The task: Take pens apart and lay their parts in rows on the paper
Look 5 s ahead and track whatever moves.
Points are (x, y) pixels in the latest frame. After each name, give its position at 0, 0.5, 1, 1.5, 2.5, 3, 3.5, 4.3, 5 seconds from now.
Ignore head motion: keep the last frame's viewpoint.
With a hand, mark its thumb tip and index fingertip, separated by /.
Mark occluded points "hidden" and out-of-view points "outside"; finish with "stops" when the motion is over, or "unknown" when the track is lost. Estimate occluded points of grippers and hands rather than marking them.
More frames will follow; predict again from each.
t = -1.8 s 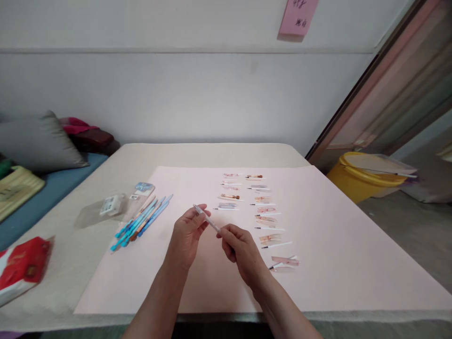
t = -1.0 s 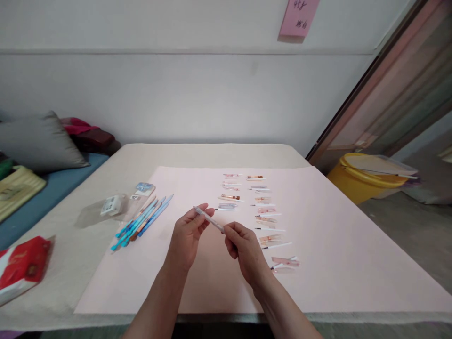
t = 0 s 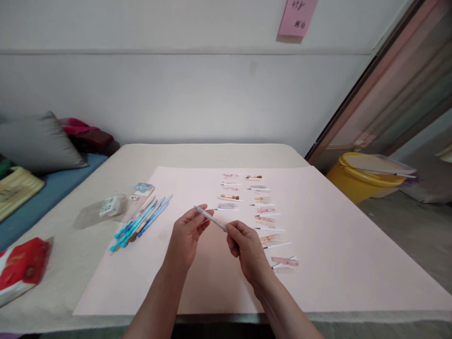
grey pen front section: (206, 215) (205, 214) (200, 215) (196, 215) (178, 209) (194, 214) (185, 213) (184, 215) (206, 220)
grey pen rear barrel: (226, 230) (226, 230) (227, 232) (227, 232) hidden hidden hidden (215, 257) (215, 257)
white pen refill: hidden hidden (217, 225) (214, 224) (210, 222) (214, 219) (204, 220) (198, 217) (216, 225)
left hand: (203, 213)/(205, 207) (204, 213)/(206, 207) (203, 213)/(204, 211) (201, 212)/(200, 217) (176, 203)/(178, 205) (195, 210)/(195, 211) (194, 211)/(190, 212) (194, 212)/(191, 213) (217, 220)/(216, 222)
right hand: (229, 225)/(231, 237) (229, 225)/(230, 237) (228, 226)/(230, 237) (228, 226)/(229, 237) (228, 226)/(230, 237) (230, 225)/(231, 236) (227, 226)/(228, 237) (222, 241)/(218, 244) (223, 233)/(221, 241)

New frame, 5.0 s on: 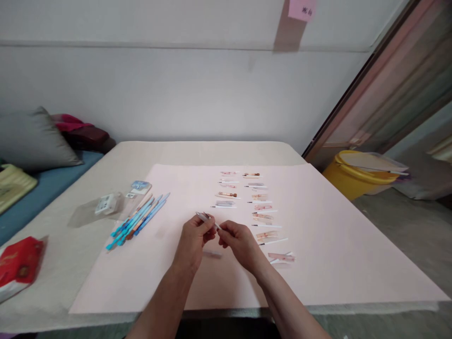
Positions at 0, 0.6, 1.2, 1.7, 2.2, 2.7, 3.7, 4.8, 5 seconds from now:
grey pen front section: (203, 218) (200, 216) (208, 223) (211, 223) (212, 224) (212, 226) (220, 220) (217, 214) (217, 215)
white pen refill: (213, 222) (221, 218) (220, 224) (219, 225) (219, 227) (219, 232) (220, 222) (217, 217) (217, 217)
left hand: (214, 217)/(214, 219) (202, 212)/(202, 215) (215, 222)/(212, 219) (217, 222)/(214, 216) (217, 223)/(214, 218) (217, 225)/(213, 221) (211, 218)/(208, 215) (188, 213)/(186, 210) (187, 214)/(186, 210)
right hand: (220, 230)/(219, 238) (225, 226)/(223, 227) (226, 226)/(223, 230) (225, 227)/(223, 232) (223, 229)/(224, 233) (223, 231)/(223, 231) (229, 222)/(225, 220) (225, 217)/(222, 216) (225, 217)/(222, 214)

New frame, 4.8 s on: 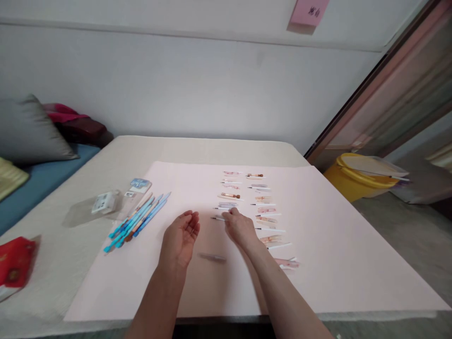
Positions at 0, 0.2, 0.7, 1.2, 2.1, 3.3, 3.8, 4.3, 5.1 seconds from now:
grey pen rear barrel: (213, 258) (213, 258) (210, 255) (231, 211) (230, 216) stops
peach pen front section: hidden hidden hidden hidden hidden (184, 203) (198, 212) (193, 215) (203, 218)
peach pen barrel with brown topper: hidden hidden hidden hidden hidden (195, 227) (215, 233) (209, 235) (215, 234)
left hand: (191, 217)/(190, 213) (190, 217)/(189, 213) (184, 215)/(183, 211) (187, 216)/(186, 211) (207, 223)/(206, 218) (191, 218)/(189, 216) (195, 208)/(198, 203) (191, 208)/(189, 212) (197, 212)/(201, 210)
right hand: (228, 220)/(225, 218) (229, 220)/(225, 216) (218, 257)/(215, 255) (241, 215)/(238, 216) (228, 233)/(227, 235) (214, 237)/(208, 240) (221, 234)/(217, 246) (214, 239)/(212, 252) (221, 235)/(218, 250)

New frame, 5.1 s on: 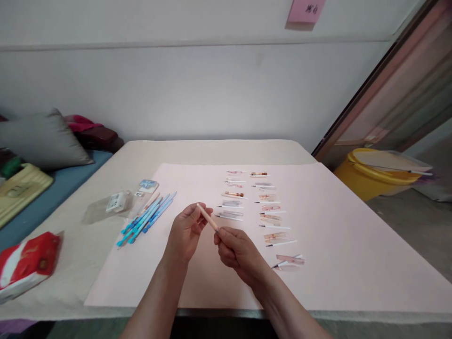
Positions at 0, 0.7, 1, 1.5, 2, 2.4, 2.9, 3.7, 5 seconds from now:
peach pen front section: (204, 213) (209, 212) (208, 214) (205, 212) (209, 210) (208, 210) (209, 212) (204, 210) (192, 209)
peach pen barrel with brown topper: (216, 228) (219, 226) (218, 226) (215, 226) (219, 224) (219, 224) (218, 227) (220, 227) (227, 235)
white pen refill: hidden hidden hidden hidden hidden hidden hidden (215, 221) (205, 216)
left hand: (199, 207)/(203, 206) (204, 208)/(209, 203) (208, 211)/(208, 211) (208, 211)/(204, 215) (210, 212)/(213, 209) (211, 213)/(212, 211) (212, 214)/(212, 215) (208, 211)/(209, 210) (192, 206)/(192, 206)
right hand: (222, 228)/(219, 242) (222, 227)/(220, 240) (221, 228)/(219, 241) (218, 232)/(221, 244) (224, 228)/(222, 240) (222, 229)/(222, 241) (223, 228)/(221, 241) (222, 229)/(222, 241) (225, 231)/(223, 231)

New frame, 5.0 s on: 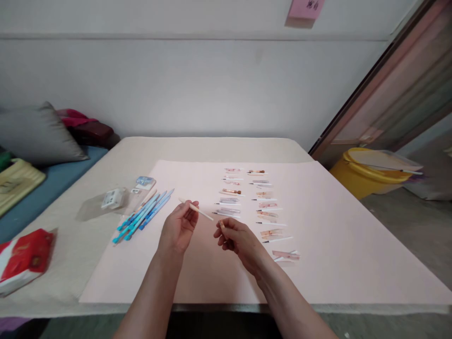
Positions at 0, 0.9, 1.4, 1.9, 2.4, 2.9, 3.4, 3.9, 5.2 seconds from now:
peach pen front section: (189, 205) (189, 207) (191, 208) (191, 208) (194, 209) (197, 208) (197, 207) (199, 209) (206, 212)
peach pen barrel with brown topper: (224, 231) (235, 228) stops
white pen refill: (203, 213) (218, 226) stops
left hand: (189, 203)/(189, 203) (189, 205)/(189, 203) (191, 207)/(191, 203) (192, 207)/(193, 204) (193, 208)/(192, 205) (198, 207)/(194, 202) (198, 206)/(195, 201) (200, 208)/(197, 204) (207, 210)/(204, 207)
right hand: (222, 227)/(220, 227) (225, 233)/(224, 236) stops

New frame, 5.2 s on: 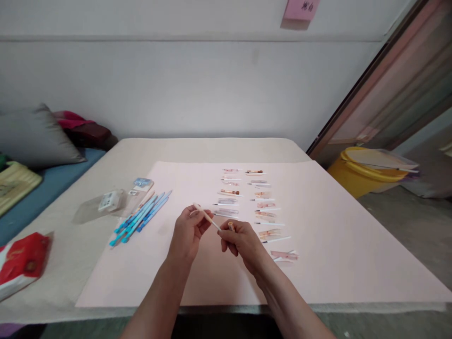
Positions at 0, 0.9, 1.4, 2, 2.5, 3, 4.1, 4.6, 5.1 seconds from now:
peach pen front section: (203, 213) (204, 213) (192, 210) (213, 227) (222, 232) (222, 228) stops
peach pen barrel with brown topper: (232, 228) (233, 228) (241, 226) (240, 221) hidden hidden (226, 225) (222, 225) (221, 224)
white pen refill: (216, 226) (217, 226) (222, 224) (228, 217) (222, 228) (221, 226) (218, 231) stops
left hand: (205, 211)/(201, 208) (205, 211)/(203, 210) (193, 209)/(190, 208) (217, 227)/(214, 227) (226, 234)/(223, 231) (228, 233)/(227, 228) (191, 219)/(188, 216) (188, 217)/(186, 212) (187, 216)/(185, 212)
right hand: (220, 232)/(221, 236) (222, 234)/(223, 237) (230, 233)/(231, 236) (237, 223)/(239, 228) (233, 227)/(229, 229) (228, 227)/(230, 231) (232, 230)/(230, 232) (226, 226)/(221, 224) (222, 229)/(219, 225)

